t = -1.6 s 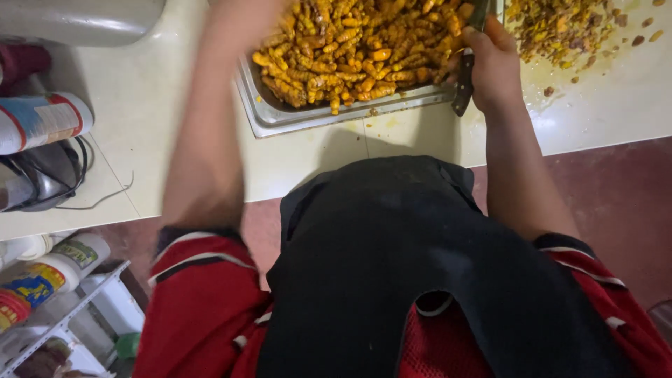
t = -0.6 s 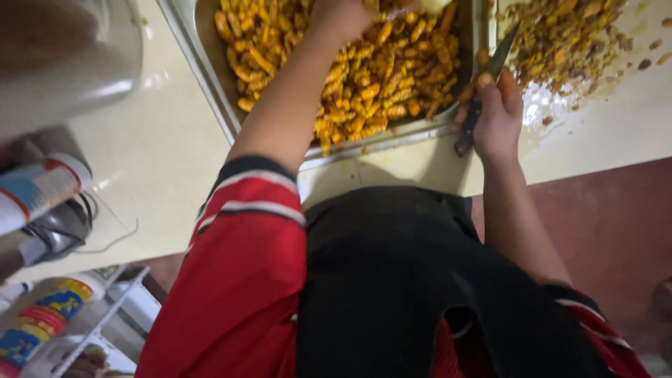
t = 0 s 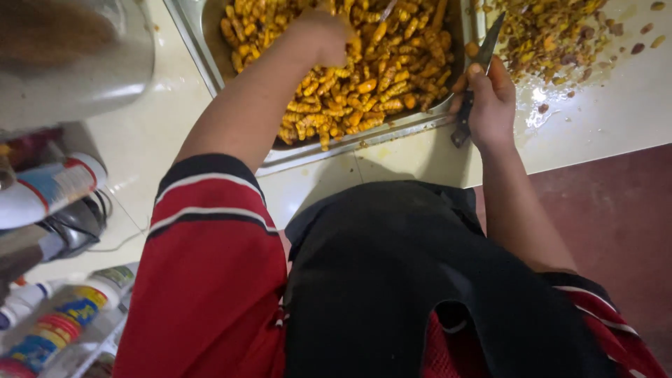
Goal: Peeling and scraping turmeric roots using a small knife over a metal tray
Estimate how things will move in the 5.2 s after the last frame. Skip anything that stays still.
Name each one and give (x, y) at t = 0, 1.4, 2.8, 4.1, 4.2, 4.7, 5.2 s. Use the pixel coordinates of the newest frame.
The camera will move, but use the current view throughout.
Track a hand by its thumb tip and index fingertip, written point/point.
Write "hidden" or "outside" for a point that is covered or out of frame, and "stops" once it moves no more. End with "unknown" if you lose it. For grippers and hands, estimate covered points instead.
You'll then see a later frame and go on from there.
small knife with dark handle: (477, 73) (415, 78) (446, 36) (399, 67) (404, 59) (527, 21) (397, 57)
knobbly orange turmeric root: (352, 44) (381, 37) (394, 20) outside (395, 5) (384, 4) (390, 11)
left hand: (340, 59)/(356, 41) (381, 5)/outside (378, 11)/(405, 8) outside outside outside outside
right hand: (475, 69)/(468, 57) (403, 85)/(408, 39) (448, 45)/outside (400, 77)/(399, 32) (404, 73)/(402, 34) (510, 28)/outside (398, 71)/(398, 22)

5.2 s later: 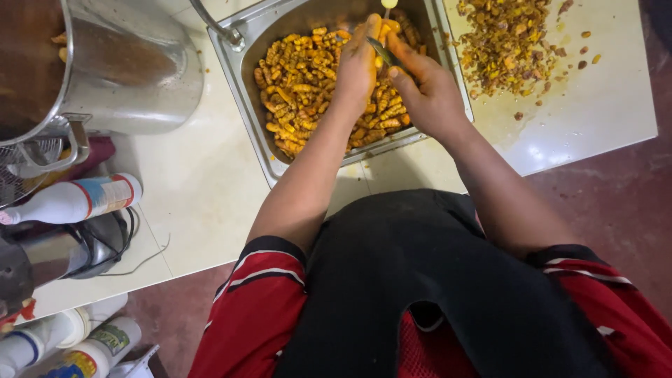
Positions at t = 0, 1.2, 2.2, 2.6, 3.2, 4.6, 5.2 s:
small knife with dark handle: (393, 62) (402, 64) (485, 51) (391, 71) (399, 72) (389, 57) (492, 39)
left hand: (372, 20)/(392, 29) (368, 5)/(383, 24) (366, 1)/(378, 30) (368, 5)/(383, 18) (377, 12)/(388, 30) (385, 33)/(390, 42) (376, 25)/(382, 33)
right hand: (394, 72)/(392, 37) (406, 72)/(410, 34) (472, 53)/(494, 12) (392, 78)/(397, 43) (401, 83)/(398, 49) (394, 70)/(389, 33) (485, 49)/(505, 13)

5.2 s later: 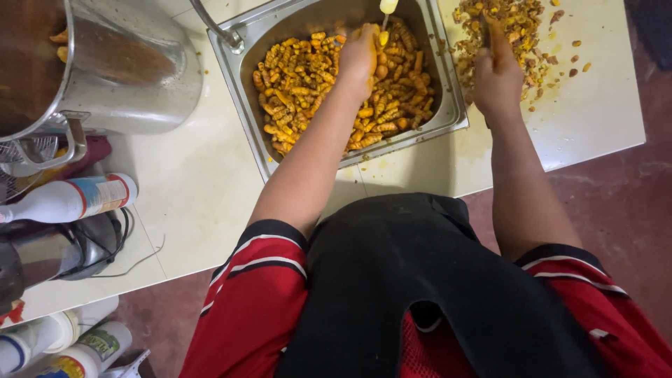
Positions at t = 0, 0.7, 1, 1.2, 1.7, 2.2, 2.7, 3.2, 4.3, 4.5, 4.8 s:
small knife with dark handle: (487, 46) (395, 62) (406, 62) (452, 62) (433, 58) (392, 76) (406, 64) (387, 81) (395, 77) (402, 68) (403, 62)
knobbly orange turmeric root: (378, 44) (388, 47) (392, 51) (383, 43) (384, 40) (389, 42) (388, 50) (389, 46) (389, 55) stops
left hand: (374, 30)/(380, 39) (382, 38)/(389, 46) (397, 22)/(395, 17) (380, 8)/(389, 6) (378, 3)/(394, 22) (385, 10)/(406, 19) (393, 23)/(404, 17) (392, 22)/(409, 30) (389, 27)/(384, 42) stops
right hand: (481, 56)/(500, 22) (398, 74)/(399, 42) (409, 74)/(401, 50) (445, 62)/(456, 16) (429, 66)/(422, 53) (380, 80)/(400, 77) (380, 82)/(400, 71) (376, 87)/(398, 83) (379, 84)/(408, 83) (379, 85)/(403, 75) (378, 87)/(403, 76)

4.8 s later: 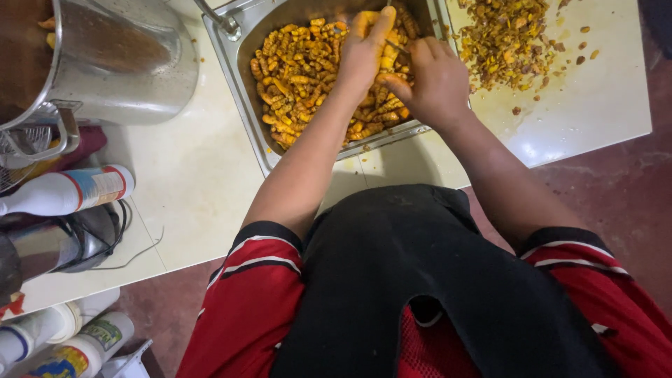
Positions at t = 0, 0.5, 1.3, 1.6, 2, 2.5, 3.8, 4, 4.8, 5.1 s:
small knife with dark handle: (405, 51) (410, 48) (410, 24) (389, 56) (398, 49) (397, 63) (401, 56) (397, 59) (434, 49) (398, 45)
knobbly orange turmeric root: (391, 48) (398, 23) (390, 19) (383, 24) (382, 30) (383, 24) (394, 31) (391, 34) (386, 47) (378, 57)
left hand: (388, 12)/(385, 27) outside/(385, 6) outside outside/(385, 10) outside/(392, 14) outside/(379, 14) (388, 3)/(405, 5) (381, 11)/(394, 10) (383, 22)/(398, 27) (378, 32)/(384, 42)
right hand: (380, 78)/(405, 66) (398, 54)/(419, 64) (378, 49)/(412, 44) (374, 61)/(393, 57) (370, 69)/(401, 62) (381, 71)/(401, 69) (405, 64)/(401, 39) (401, 67)/(395, 41) (427, 57)/(435, 15) (401, 58)/(401, 31)

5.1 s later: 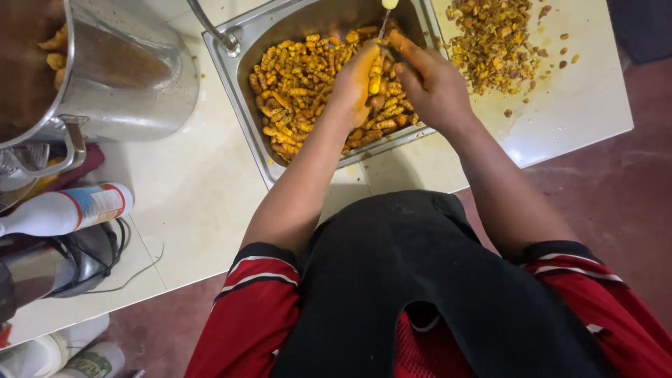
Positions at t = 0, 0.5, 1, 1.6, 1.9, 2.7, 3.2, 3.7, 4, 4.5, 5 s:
small knife with dark handle: (397, 56) (478, 46) (434, 58) (398, 67) (411, 68) (466, 89) (417, 78) (397, 70) (460, 81) (473, 94) (473, 91)
knobbly orange turmeric root: (377, 67) (377, 61) (395, 33) (388, 45) (390, 53) hidden hidden hidden hidden hidden hidden
left hand: (376, 44)/(382, 53) (378, 33)/(387, 25) (387, 0)/(410, 5) (384, 11)/(400, 19) (386, 18)/(403, 28) unknown
right hand: (401, 67)/(399, 42) (471, 54)/(482, 14) (437, 71)/(435, 37) (402, 79)/(398, 47) (410, 71)/(403, 45) (458, 88)/(466, 66) (406, 28)/(415, 47) (384, 31)/(388, 54) (448, 84)/(453, 64) (465, 95)/(465, 97) (463, 93)/(465, 98)

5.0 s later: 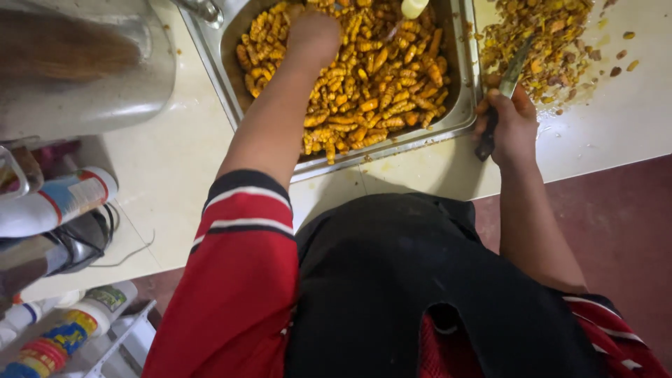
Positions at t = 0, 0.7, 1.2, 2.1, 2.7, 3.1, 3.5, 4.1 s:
small knife with dark handle: (504, 92) (501, 91) (462, 72) (421, 76) (502, 56) (415, 61) (407, 60) (511, 43)
branched orange turmeric root: hidden (365, 31) (406, 39) (396, 69) (404, 21) (399, 45) (391, 52) (397, 26)
left hand: (324, 43)/(327, 51) (367, 22)/(364, 15) (407, 8)/(436, 27) (387, 58)/(403, 57) (400, 1)/(413, 10) (401, 27)/(404, 29) (387, 36)/(394, 39) (400, 24)/outside
right hand: (492, 92)/(493, 100) (489, 91)/(486, 90) (468, 86)/(464, 50) (419, 90)/(423, 52) (494, 55)/(536, 3) (418, 73)/(430, 15) (412, 74)/(414, 35) (513, 41)/outside

